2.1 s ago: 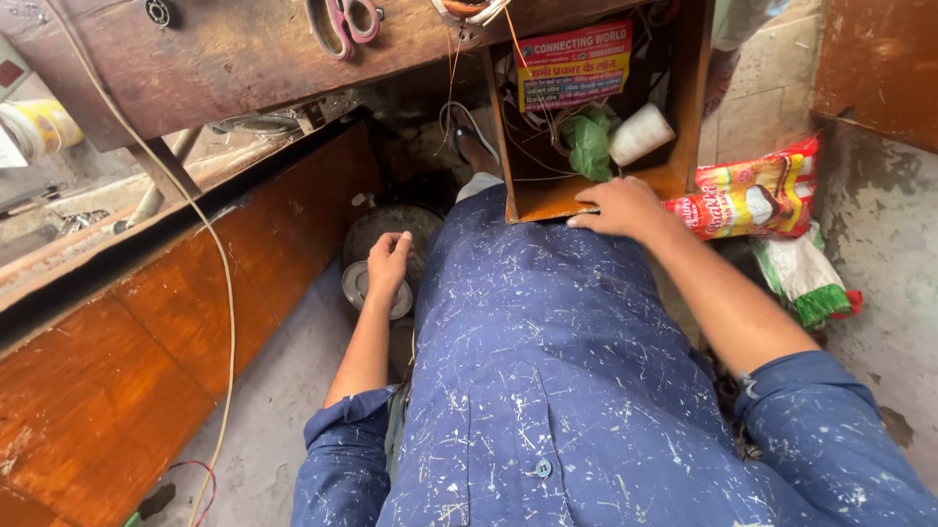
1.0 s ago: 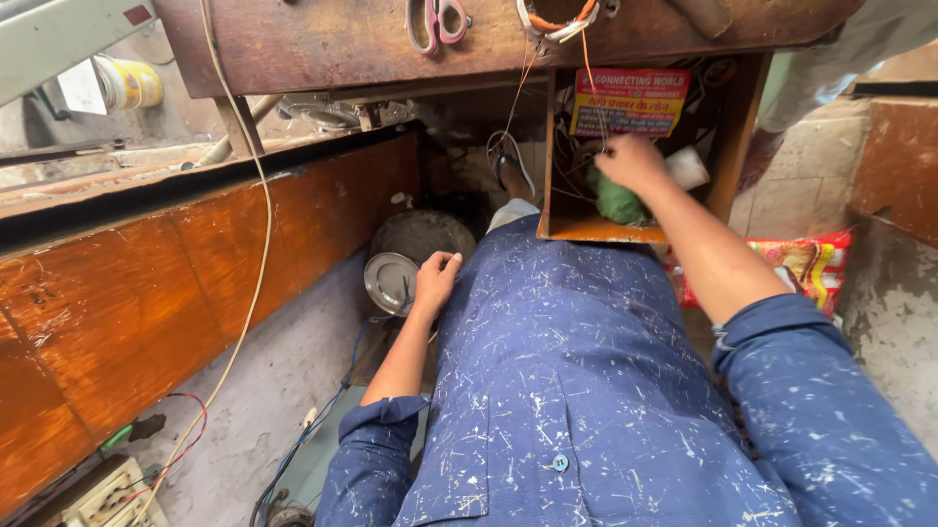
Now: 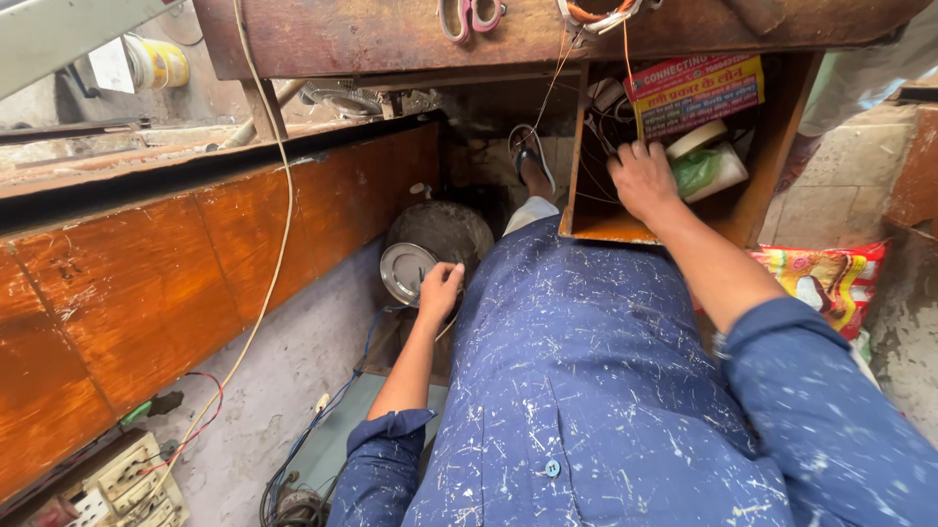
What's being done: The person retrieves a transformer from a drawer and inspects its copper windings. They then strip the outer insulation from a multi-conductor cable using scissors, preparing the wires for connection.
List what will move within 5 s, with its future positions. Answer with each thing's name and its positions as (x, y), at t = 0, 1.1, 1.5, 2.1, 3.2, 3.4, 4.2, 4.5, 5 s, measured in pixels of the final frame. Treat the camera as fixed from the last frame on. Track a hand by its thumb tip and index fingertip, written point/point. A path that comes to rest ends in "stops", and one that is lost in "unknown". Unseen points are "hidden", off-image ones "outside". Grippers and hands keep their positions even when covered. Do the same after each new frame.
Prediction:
wooden drawer: (677, 152) (677, 152) (677, 152) (677, 152) (677, 152) (686, 143) (678, 95) hidden hidden
copper-wound motor stator (transformer): (599, 12) (599, 12) (599, 12) (599, 12) (599, 12) (599, 12) (599, 12) (599, 12) outside
cream multi-conductor cable: hidden hidden (687, 98) (712, 112) (617, 170) (630, 162) (444, 260) (467, 253) (429, 167)
green plastic bag: (696, 171) (679, 157) (605, 217) (605, 217) (605, 217) (605, 217) (605, 217) hidden hidden
red and yellow printed card: (696, 92) (675, 71) (675, 71) (675, 71) (675, 71) (675, 71) hidden hidden hidden
left hand: (463, 261)/(460, 267) (485, 234)/(479, 236) (512, 218)/(510, 219) (677, 142)/(692, 115) (627, 172)/(628, 168) (621, 162)/(626, 173) (442, 229)/(452, 236) (461, 227)/(450, 220) (437, 155)/(427, 143)
right hand: (623, 168)/(620, 161) (640, 131)/(623, 121) (699, 62)/(693, 41) (735, 102)/(735, 76) (627, 179)/(625, 158) (632, 221)/(630, 194) (717, 142)/(706, 132) (713, 29)/(714, 17) outside

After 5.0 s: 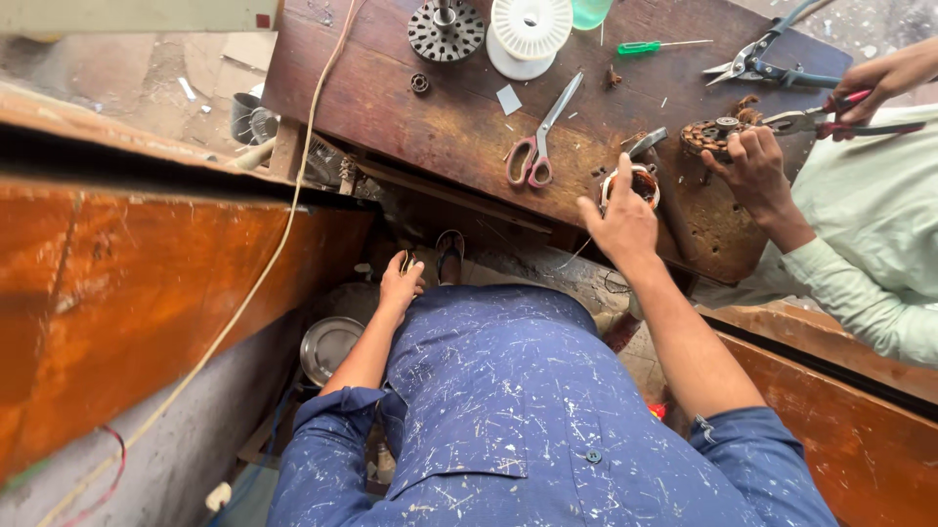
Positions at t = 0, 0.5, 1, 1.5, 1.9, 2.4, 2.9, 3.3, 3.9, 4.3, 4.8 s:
copper-wound motor stator (transformer): (630, 189) (630, 196) (621, 202) (668, 264) (689, 294) (710, 330) (646, 330) (630, 329) stops
cream multi-conductor cable: (409, 265) (446, 214) (478, 233) (654, 324) (643, 331) hidden hidden hidden hidden hidden hidden
left hand: (425, 259)/(411, 244) (465, 228)/(467, 211) (507, 249)/(504, 232) (634, 268)/(664, 262) (621, 300)/(653, 281) (599, 312)/(658, 282) (545, 329)/(601, 293) (535, 331)/(593, 296) (539, 329)/(593, 297) stops
right hand: (584, 201)/(631, 154) (643, 229)/(635, 206) (605, 230)/(621, 205) (697, 287)/(653, 241) (707, 358)/(692, 264) (741, 396)/(706, 303) (703, 389)/(654, 302) (687, 383)/(634, 304) (691, 381)/(636, 300) stops

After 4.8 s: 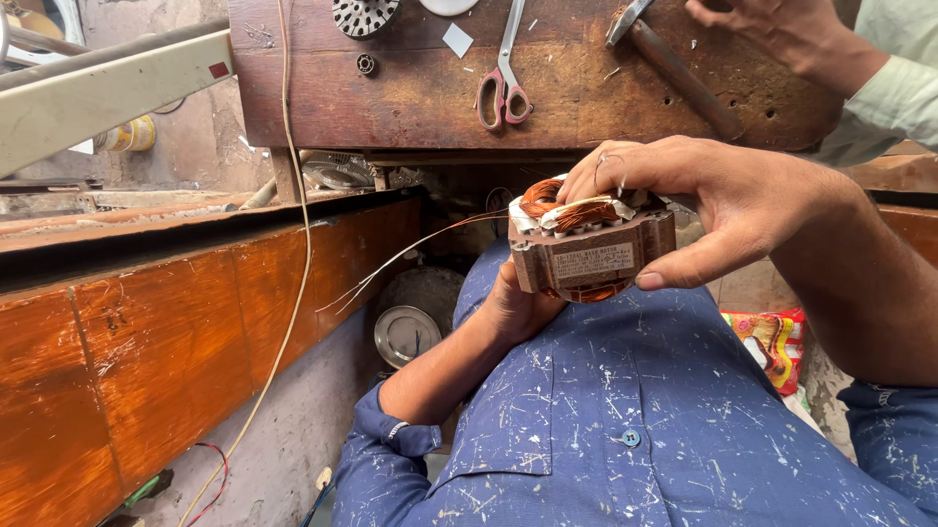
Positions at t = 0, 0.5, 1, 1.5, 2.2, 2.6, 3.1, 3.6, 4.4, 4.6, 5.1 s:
copper-wound motor stator (transformer): (589, 243) (586, 242) (589, 238) (590, 235) (589, 236) (588, 235) (588, 234) (587, 233) (585, 233) (583, 228) (593, 187)
cream multi-conductor cable: hidden hidden hidden hidden hidden hidden hidden hidden hidden (609, 271) (604, 240)
left hand: (503, 267)/(583, 214) (500, 268)/(579, 207) (501, 266)/(581, 210) (501, 266)/(586, 209) (501, 263)/(583, 204) (501, 261)/(586, 208) (503, 259)/(591, 210) (500, 258)/(587, 211) (498, 256)/(581, 194) (499, 254)/(580, 189) (505, 188)/(580, 150)
right hand: (651, 286)/(571, 217) (647, 286)/(566, 212) (648, 282)/(567, 209) (647, 279)/(564, 201) (645, 278)/(566, 203) (645, 278)/(566, 203) (642, 274)/(564, 200) (642, 274)/(563, 199) (640, 276)/(564, 200) (637, 273)/(562, 198) (650, 235)/(603, 165)

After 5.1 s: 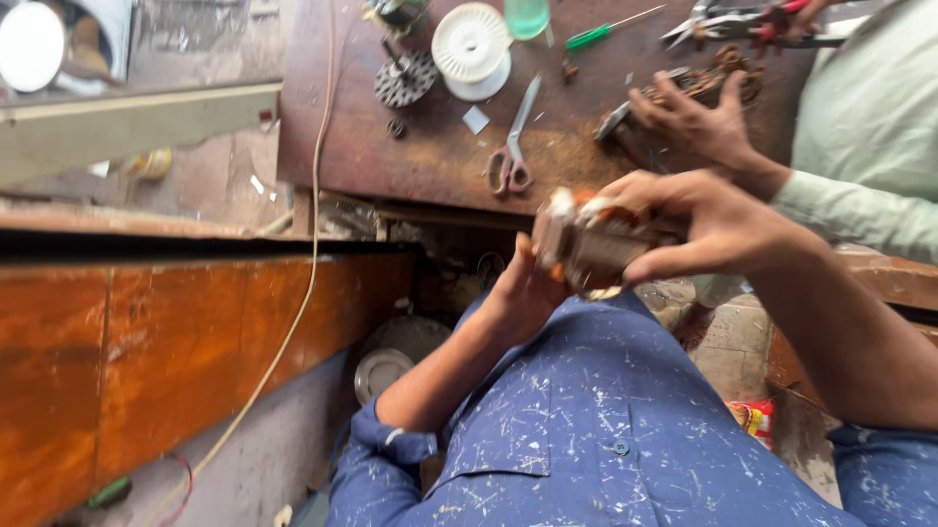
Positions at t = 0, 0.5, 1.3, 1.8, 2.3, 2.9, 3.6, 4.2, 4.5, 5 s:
copper-wound motor stator (transformer): (594, 242) (661, 160) (647, 190) (622, 225) (591, 276) (585, 295) (579, 301) (542, 268) (534, 261) (546, 267)
cream multi-conductor cable: (598, 291) (563, 247) (544, 245) (581, 278) hidden hidden (636, 259) (605, 221) (600, 216) (620, 232)
left hand: (517, 237)/(579, 215) (549, 275)/(517, 199) (532, 280)/(530, 219) (507, 230)/(569, 213) (513, 281)/(586, 244) (535, 316)/(595, 258) (510, 329)/(572, 284) (469, 304)/(527, 251) (458, 292)/(521, 240) (464, 291)/(536, 249)
right hand: (640, 284)/(602, 225) (689, 192)/(668, 121) (677, 216)/(652, 165) (703, 198)/(633, 199) (657, 200)/(587, 260) (610, 213)/(591, 275) (656, 135)/(653, 157) (625, 184)/(644, 160) stops

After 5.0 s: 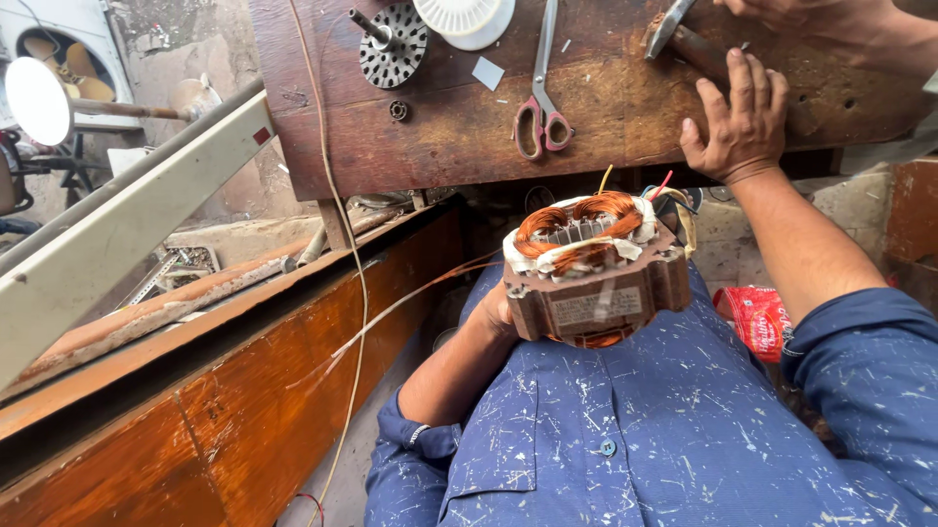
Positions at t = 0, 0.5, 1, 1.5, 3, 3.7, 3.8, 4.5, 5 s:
copper-wound motor stator (transformer): (594, 268) (599, 269) (606, 269) (609, 270) (615, 238) (681, 215) (693, 223) (680, 214) (665, 192)
cream multi-conductor cable: (680, 212) (688, 222) (688, 220) (690, 216) (705, 179) (754, 143) (759, 145) hidden hidden
left hand: (506, 318)/(579, 242) (524, 311)/(589, 265) (519, 314)/(600, 246) (524, 313)/(602, 242) (552, 293)/(598, 226) (592, 267)/(675, 192) (592, 263)/(678, 193) (583, 249)/(672, 184) (582, 231)/(669, 143)
right hand: (687, 116)/(705, 76) (690, 114)/(707, 76) (688, 115)/(707, 76) (698, 107)/(714, 69) (662, 70)/(679, 34) (890, 125)/(691, 98) (870, 129)/(680, 96) (794, 129)/(641, 121) (692, 206)/(664, 164)

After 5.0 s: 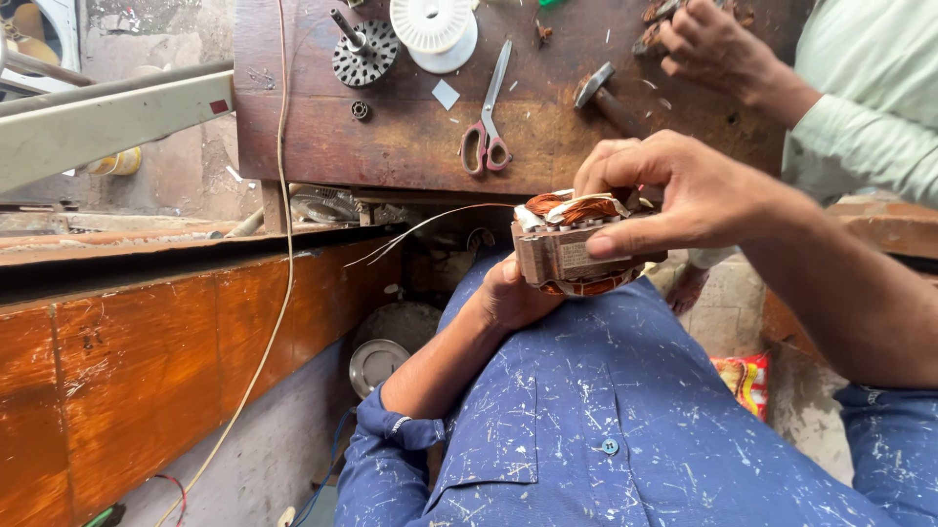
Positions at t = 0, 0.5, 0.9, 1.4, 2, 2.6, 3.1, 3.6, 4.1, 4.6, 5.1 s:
copper-wound motor stator (transformer): (583, 242) (606, 120) (592, 126) (577, 136) stops
cream multi-conductor cable: hidden (504, 227) (482, 258) (522, 264) (532, 265) (539, 233) (518, 247) (551, 232) (533, 256) (588, 232) (574, 171)
left hand: (511, 268)/(595, 208) (485, 236)/(479, 203) (445, 267)/(449, 230) (488, 260)/(504, 222) (494, 223)/(494, 200) (509, 220)/(519, 233) (468, 208)/(485, 213) (543, 255)/(537, 247) (528, 232)/(537, 215) (487, 254)/(496, 242) (432, 229)/(451, 198)
right hand: (604, 257)/(586, 219) (600, 143)/(625, 129) (579, 169)/(593, 156) (548, 257)/(529, 242) (553, 268)/(555, 244) (556, 257)/(560, 253) (551, 242)/(551, 233) (557, 219)/(553, 217) (554, 238)/(543, 207) (689, 159)/(676, 161) (730, 144)/(714, 161)

